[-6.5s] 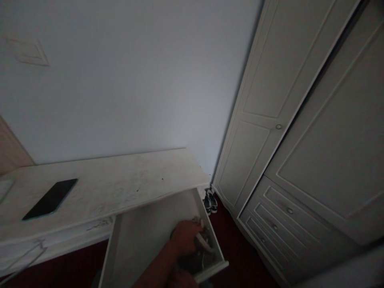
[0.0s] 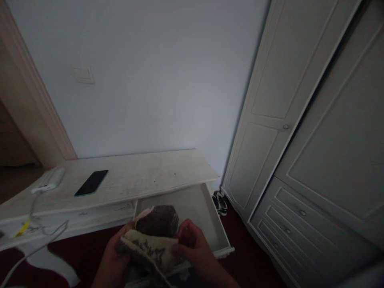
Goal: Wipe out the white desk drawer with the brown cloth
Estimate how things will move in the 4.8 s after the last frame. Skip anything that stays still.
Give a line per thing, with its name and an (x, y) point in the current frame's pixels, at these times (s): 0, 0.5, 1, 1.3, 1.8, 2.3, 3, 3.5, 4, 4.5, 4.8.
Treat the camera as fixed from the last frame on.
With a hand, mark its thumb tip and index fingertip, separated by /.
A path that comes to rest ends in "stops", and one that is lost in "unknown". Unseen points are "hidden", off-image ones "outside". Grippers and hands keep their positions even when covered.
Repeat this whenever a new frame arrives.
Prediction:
brown patterned cloth: (153, 240) (151, 237) (150, 244) (152, 248) (148, 245) (159, 252) (160, 271) (160, 269) (158, 268) (168, 202) (171, 187)
left hand: (148, 240)/(144, 225) (148, 234)/(144, 225) (141, 239)/(135, 236) (139, 235)/(136, 225) (144, 231)/(138, 228) (125, 260)/(146, 244) outside outside (132, 287)/(145, 283) (151, 179)/(146, 183) (158, 179)/(150, 179)
right hand: (173, 250)/(179, 239) (165, 272)/(163, 259) (171, 258)/(176, 256) outside/(164, 253) (162, 275)/(161, 271) (187, 261)/(193, 256) (184, 260)/(189, 251) (185, 269)/(190, 271) (176, 259)/(177, 259) (183, 174)/(185, 175) (192, 174)/(195, 175)

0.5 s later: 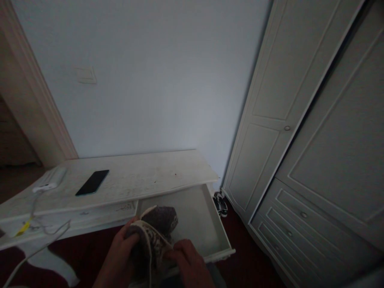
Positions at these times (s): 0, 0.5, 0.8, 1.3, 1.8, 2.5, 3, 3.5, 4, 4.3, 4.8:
brown patterned cloth: (151, 238) (151, 245) (153, 249) (149, 246) (159, 253) (160, 273) (160, 270) (159, 270) (169, 203) (172, 188) (177, 207)
left hand: (148, 235)/(144, 225) (142, 240)/(135, 237) (139, 235)/(137, 226) (144, 232)/(138, 229) (125, 261)/(147, 245) outside outside (132, 287)/(145, 284) (152, 180)/(147, 183) (159, 180)/(151, 179) (162, 171)/(160, 171)
right hand: (165, 273)/(163, 260) (171, 260)/(177, 257) outside/(165, 254) (162, 276)/(162, 272) (187, 263)/(194, 258) (185, 262)/(189, 253) (186, 271)/(190, 273) (176, 261)/(177, 260) (184, 175)/(186, 176) (193, 175)/(196, 176) (192, 170)/(196, 171)

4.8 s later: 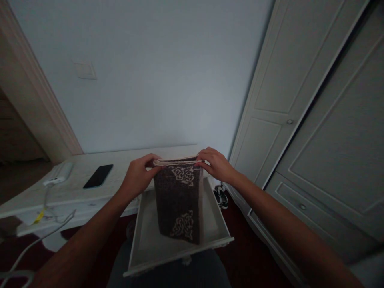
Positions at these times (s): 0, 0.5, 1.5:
brown patterned cloth: (179, 198) (179, 223) (176, 218)
left hand: (164, 165)/(162, 165) (163, 236)/(163, 239) unknown
right hand: (193, 164)/(197, 165) (201, 231)/(202, 228) (191, 204)/(187, 199)

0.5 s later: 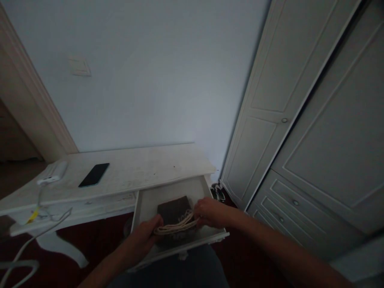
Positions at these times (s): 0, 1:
right hand: (198, 227)/(198, 225) (187, 201)/(184, 196)

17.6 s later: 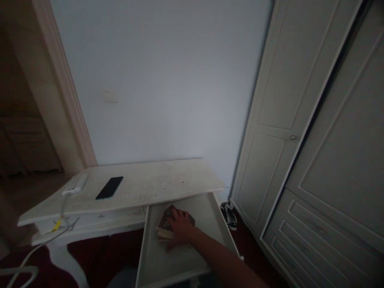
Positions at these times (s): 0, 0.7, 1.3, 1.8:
brown patterned cloth: (173, 222) (183, 218) (168, 260) hidden
right hand: (167, 250)/(165, 218) (179, 220)/(179, 210) (176, 274)/(170, 267) unknown

